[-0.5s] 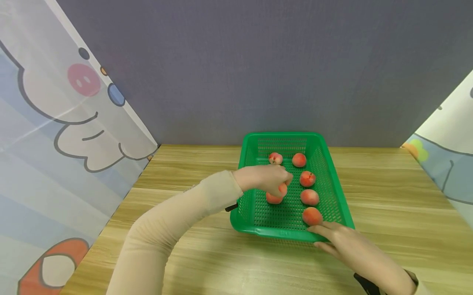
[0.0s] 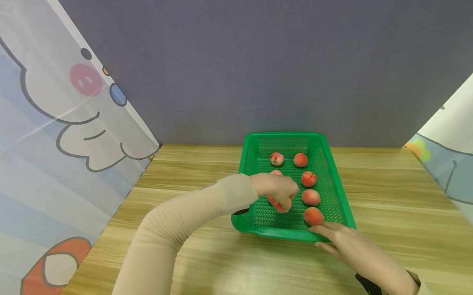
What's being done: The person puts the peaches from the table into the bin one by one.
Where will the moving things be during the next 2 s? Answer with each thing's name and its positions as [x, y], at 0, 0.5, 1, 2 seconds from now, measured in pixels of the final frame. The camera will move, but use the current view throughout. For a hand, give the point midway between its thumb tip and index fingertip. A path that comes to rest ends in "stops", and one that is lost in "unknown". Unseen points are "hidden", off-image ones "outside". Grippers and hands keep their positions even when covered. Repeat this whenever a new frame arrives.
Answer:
red-orange peach: [282, 206] [277, 210] [276, 215] [275, 219]
left hand: [286, 206] [287, 217] [288, 220] [282, 228]

